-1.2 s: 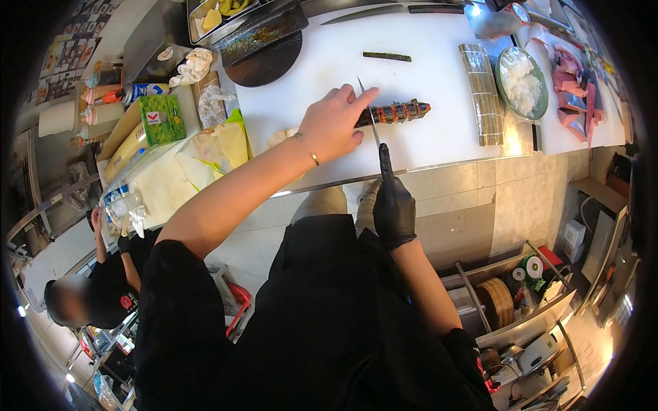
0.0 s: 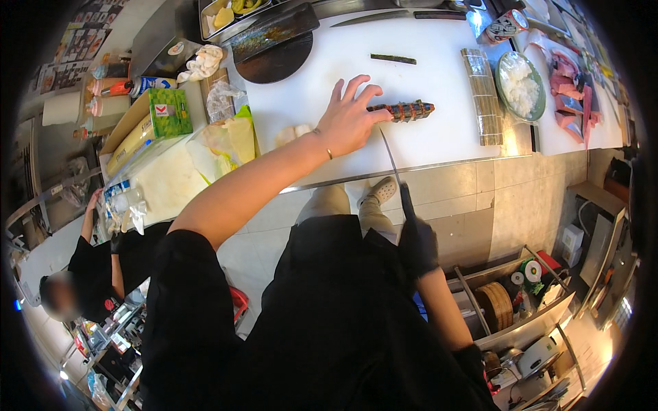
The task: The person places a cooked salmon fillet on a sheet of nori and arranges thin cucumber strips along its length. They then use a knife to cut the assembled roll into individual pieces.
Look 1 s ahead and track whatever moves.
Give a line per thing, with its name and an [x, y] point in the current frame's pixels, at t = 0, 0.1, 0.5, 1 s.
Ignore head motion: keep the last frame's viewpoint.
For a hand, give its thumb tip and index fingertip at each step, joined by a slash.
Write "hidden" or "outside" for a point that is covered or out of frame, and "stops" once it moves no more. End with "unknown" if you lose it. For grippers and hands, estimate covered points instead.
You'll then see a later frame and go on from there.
black-handled sushi knife: [399, 181] [409, 200] [379, 147] [378, 139]
left hand: [368, 127]/[386, 119] [364, 131]/[386, 116] [356, 134]/[374, 96] [363, 125]/[375, 109]
right hand: [393, 226]/[407, 185] [413, 238]/[415, 199] [382, 192]/[381, 159] [381, 189]/[386, 142]

